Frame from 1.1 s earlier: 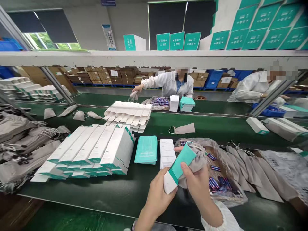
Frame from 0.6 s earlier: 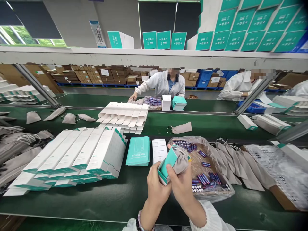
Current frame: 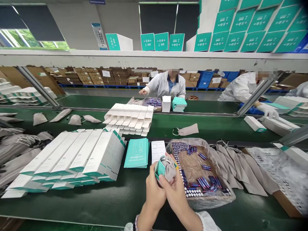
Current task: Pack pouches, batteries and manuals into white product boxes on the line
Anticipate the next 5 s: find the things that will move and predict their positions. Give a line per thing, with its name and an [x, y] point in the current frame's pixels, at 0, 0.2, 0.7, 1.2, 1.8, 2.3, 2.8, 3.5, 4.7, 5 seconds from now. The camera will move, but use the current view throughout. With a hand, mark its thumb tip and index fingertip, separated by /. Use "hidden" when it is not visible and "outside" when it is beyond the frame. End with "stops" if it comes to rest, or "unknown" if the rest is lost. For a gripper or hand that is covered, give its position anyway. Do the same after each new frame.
white and teal product box: [160, 176] [162, 177] [162, 183] [164, 186] [160, 188] [162, 187] [163, 185] [163, 189] [167, 198] [165, 192]
teal user manual: [160, 169] [159, 175] [155, 185] hidden hidden hidden hidden hidden hidden hidden
grey drawstring pouch: [169, 169] [168, 171] [161, 184] [159, 186] [161, 185] [164, 181] [163, 180] hidden hidden hidden
pack of blue batteries: hidden hidden hidden hidden [189, 151] [165, 188] [163, 189] [163, 190] hidden hidden
left hand: [171, 175]/[161, 164] [170, 179]/[162, 166] [171, 187]/[159, 169] [162, 185]/[160, 174] [164, 190]/[160, 173] [168, 203]/[163, 173] [165, 198]/[162, 171] [166, 192]/[161, 172] [169, 196]/[169, 191] [162, 196]/[167, 194]
right hand: [161, 174]/[169, 156] [166, 178]/[170, 159] [161, 196]/[159, 186] [186, 150]/[182, 147] [186, 148]/[184, 147] [169, 186]/[171, 173] [166, 184]/[167, 168] [166, 194]/[159, 184] [174, 194]/[165, 185] [173, 196]/[164, 193]

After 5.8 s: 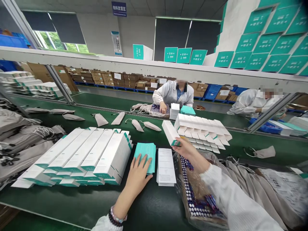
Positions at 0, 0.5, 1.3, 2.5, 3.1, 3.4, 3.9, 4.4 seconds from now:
white and teal product box: [171, 133] [185, 133] [210, 133] stops
teal user manual: [145, 156] [145, 156] [154, 206] [151, 205] [156, 206] [154, 191] [150, 180] [132, 167]
white instruction leaflet: [166, 166] [166, 166] [166, 166] [167, 165] [164, 186] [165, 196] [162, 187] [147, 175]
grey drawstring pouch: [138, 126] [138, 126] [138, 126] [138, 126] [138, 126] [138, 126] [174, 127] [180, 144]
left hand: [149, 171]/[152, 160] [147, 170]/[150, 158] [139, 196]/[140, 207] [147, 194]/[145, 196] [150, 191]/[154, 190] [161, 183]/[163, 183] [158, 178]/[155, 179] [146, 165]/[142, 159]

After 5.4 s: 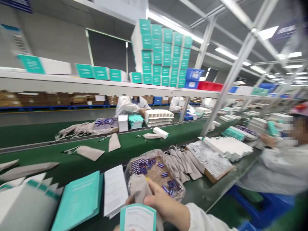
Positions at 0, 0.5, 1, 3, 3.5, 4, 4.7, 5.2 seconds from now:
teal user manual: [138, 215] [129, 214] [122, 213] hidden [136, 177] [121, 191] [105, 230] outside
white instruction leaflet: [139, 220] outside outside hidden [113, 207] hidden hidden hidden
grey drawstring pouch: [140, 189] [149, 186] outside hidden [119, 196] [110, 187] [75, 226] outside
white and teal product box: hidden hidden hidden hidden [110, 230] [117, 224] [112, 230] outside
right hand: [144, 206]/[136, 186] [136, 192]/[142, 185] [132, 220]/[143, 182] unknown

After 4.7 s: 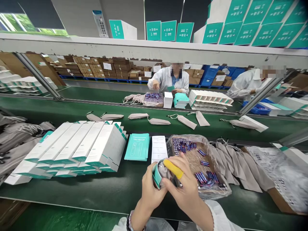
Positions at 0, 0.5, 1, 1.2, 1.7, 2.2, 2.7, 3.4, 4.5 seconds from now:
teal user manual: [157, 176] [149, 185] hidden hidden hidden hidden hidden hidden hidden
grey drawstring pouch: [166, 172] [154, 185] [160, 181] [162, 178] [164, 175] hidden hidden hidden hidden
white and teal product box: [159, 178] [153, 182] [160, 181] [161, 179] [165, 177] [165, 174] [167, 177] [167, 178] [218, 117]
pack of blue batteries: hidden hidden [183, 149] [186, 148] [164, 183] hidden hidden hidden hidden
left hand: [167, 179]/[160, 164] [163, 185]/[152, 169] [168, 185]/[160, 169] [169, 182]/[160, 166] [168, 184]/[163, 167] [163, 176]/[162, 169] [165, 183]/[167, 181] [161, 188]/[166, 186] [135, 164]/[141, 159]
right hand: [165, 178]/[165, 164] [162, 191]/[158, 182] [181, 149]/[182, 147] [189, 149]/[186, 147] [169, 177]/[171, 160] [167, 175]/[165, 163] [171, 183]/[165, 170] [170, 187]/[164, 177] [166, 149]/[165, 142]

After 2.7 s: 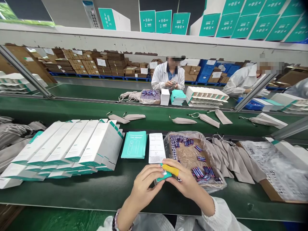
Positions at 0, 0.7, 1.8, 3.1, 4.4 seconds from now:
white and teal product box: [164, 175] [164, 175] [214, 113] stops
teal user manual: [134, 144] [134, 144] [134, 145] [160, 178] [118, 157]
white instruction leaflet: [156, 148] [156, 148] [156, 148] [172, 162] [134, 165]
grey drawstring pouch: [118, 119] [118, 119] [118, 119] [118, 119] [159, 126]
left hand: [162, 180]/[164, 178] [158, 185]/[163, 183] [132, 162]/[138, 157] [156, 178]/[160, 167] [132, 160]/[134, 152]
right hand: [168, 180]/[163, 167] [167, 183]/[161, 174] [163, 146]/[162, 139] [192, 181]/[187, 172] [165, 132]/[162, 123]

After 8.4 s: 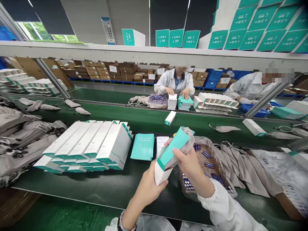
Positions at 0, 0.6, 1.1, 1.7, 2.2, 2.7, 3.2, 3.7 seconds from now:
teal user manual: [174, 148] [165, 163] [166, 177] hidden hidden hidden hidden hidden
grey drawstring pouch: [185, 142] [174, 158] [171, 174] [167, 176] [168, 175] [172, 173] [174, 170] hidden
white and teal product box: [161, 172] [165, 167] [169, 174] [168, 175] [168, 174] [174, 174] [174, 172] [175, 178]
pack of blue batteries: hidden hidden hidden [210, 164] [205, 152] [176, 180] [177, 178] hidden
left hand: [165, 180]/[163, 161] [175, 168]/[167, 157] [174, 177]/[171, 162] [175, 178]/[167, 164] [175, 179]/[165, 164] [179, 184]/[171, 165] [172, 172]/[171, 162] [174, 186]/[173, 179]
right hand: [171, 149]/[171, 142] [167, 166]/[174, 145] [171, 179]/[170, 174] [221, 154]/[215, 152] [203, 153]/[204, 151] [180, 180]/[181, 162] [180, 170]/[175, 160] [180, 185]/[176, 168]

